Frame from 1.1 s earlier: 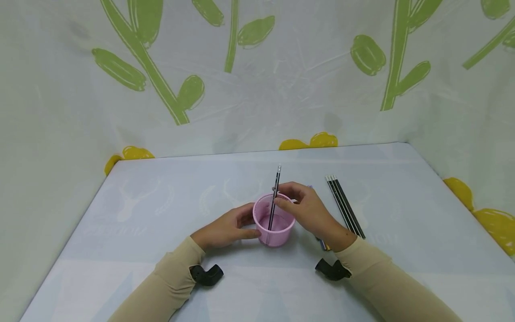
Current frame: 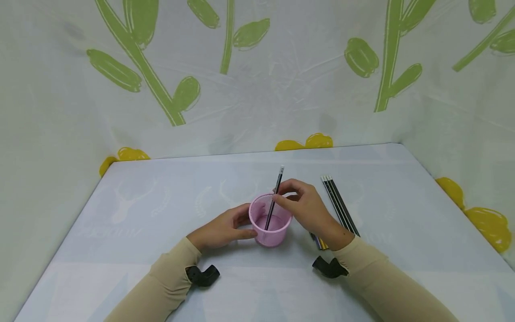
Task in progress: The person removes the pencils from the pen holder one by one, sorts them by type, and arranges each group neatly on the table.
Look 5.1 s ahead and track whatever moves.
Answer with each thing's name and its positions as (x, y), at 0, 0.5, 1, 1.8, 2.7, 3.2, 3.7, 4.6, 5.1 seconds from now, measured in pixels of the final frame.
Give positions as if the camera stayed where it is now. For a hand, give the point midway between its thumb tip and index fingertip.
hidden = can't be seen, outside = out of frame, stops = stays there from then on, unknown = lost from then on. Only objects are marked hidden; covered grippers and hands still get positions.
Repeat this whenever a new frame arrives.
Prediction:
black pencil with white stripes: (274, 199) (277, 196) (286, 184) (302, 177) (332, 177) (337, 186) (344, 192) (351, 204) (350, 206)
right hand: (272, 196) (275, 193) (288, 175) (302, 163) (328, 166) (331, 177) (338, 184) (344, 192) (342, 194)

